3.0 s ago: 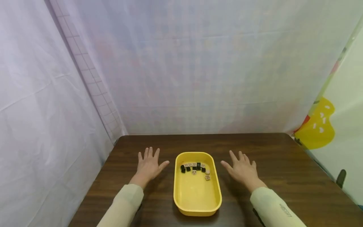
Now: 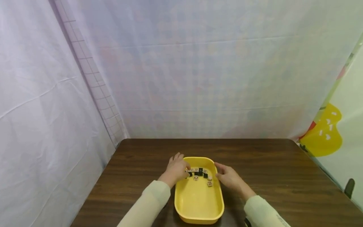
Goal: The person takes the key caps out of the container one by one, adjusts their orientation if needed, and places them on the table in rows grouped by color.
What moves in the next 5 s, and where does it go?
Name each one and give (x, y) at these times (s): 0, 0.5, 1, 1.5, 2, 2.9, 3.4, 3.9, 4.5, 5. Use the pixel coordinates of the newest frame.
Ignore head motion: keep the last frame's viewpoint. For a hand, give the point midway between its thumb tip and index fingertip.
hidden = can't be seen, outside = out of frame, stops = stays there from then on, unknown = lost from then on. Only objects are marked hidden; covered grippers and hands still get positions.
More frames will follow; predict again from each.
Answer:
black key cap: (191, 174) (191, 174) (192, 174) (191, 170) (191, 162) (164, 155) (158, 166) (157, 170) (157, 170) (160, 171)
left hand: (195, 171) (196, 173) (196, 174) (199, 170) (198, 160) (171, 154) (165, 165) (164, 169) (164, 169) (167, 170)

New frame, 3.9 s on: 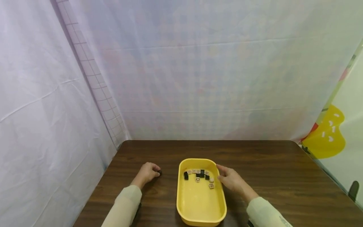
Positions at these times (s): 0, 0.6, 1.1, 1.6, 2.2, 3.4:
left hand: (166, 171) (165, 170) (169, 172) (172, 166) (190, 165) (194, 176)

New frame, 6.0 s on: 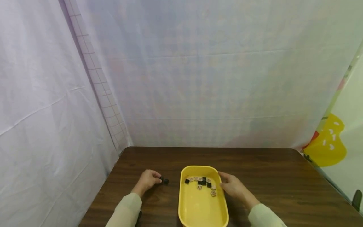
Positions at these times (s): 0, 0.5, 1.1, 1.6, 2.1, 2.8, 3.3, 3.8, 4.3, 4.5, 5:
black key cap: (187, 182) (187, 182) (187, 182) (187, 182) (187, 182) hidden hidden hidden (191, 173) (191, 167) (185, 161)
left hand: (167, 177) (167, 179) (168, 171) (182, 163) (193, 170) (196, 177) (193, 181) (193, 180) (198, 172) (198, 168) (193, 160)

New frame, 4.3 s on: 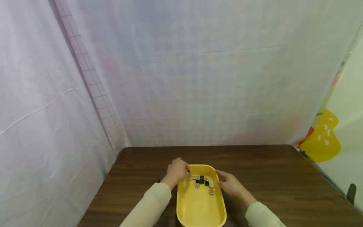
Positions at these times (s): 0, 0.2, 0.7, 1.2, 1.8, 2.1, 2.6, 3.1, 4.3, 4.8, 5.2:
black key cap: (189, 172) (189, 166) (183, 161) (167, 158) (154, 167) (154, 173) (155, 179) (156, 180) hidden hidden hidden
left hand: (195, 171) (195, 167) (190, 159) (174, 159) (160, 166) (160, 172) (160, 178) (160, 178) (178, 165) (192, 164) (202, 169)

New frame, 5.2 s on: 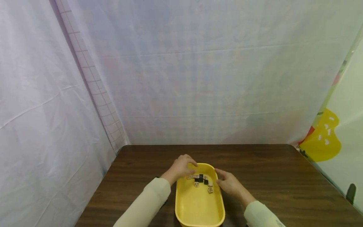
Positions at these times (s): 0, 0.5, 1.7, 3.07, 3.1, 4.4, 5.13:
black key cap: (197, 180) (197, 180) (196, 179) (181, 159) (180, 159) (150, 176) (151, 177)
left hand: (202, 168) (202, 175) (203, 180) (188, 159) (187, 159) (156, 175) (158, 175)

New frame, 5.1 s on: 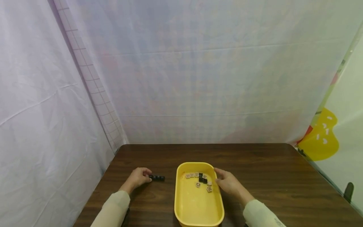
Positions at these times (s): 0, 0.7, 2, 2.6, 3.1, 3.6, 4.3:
left hand: (158, 175) (168, 162) (208, 174) (205, 181) (207, 182) (207, 182) (206, 177)

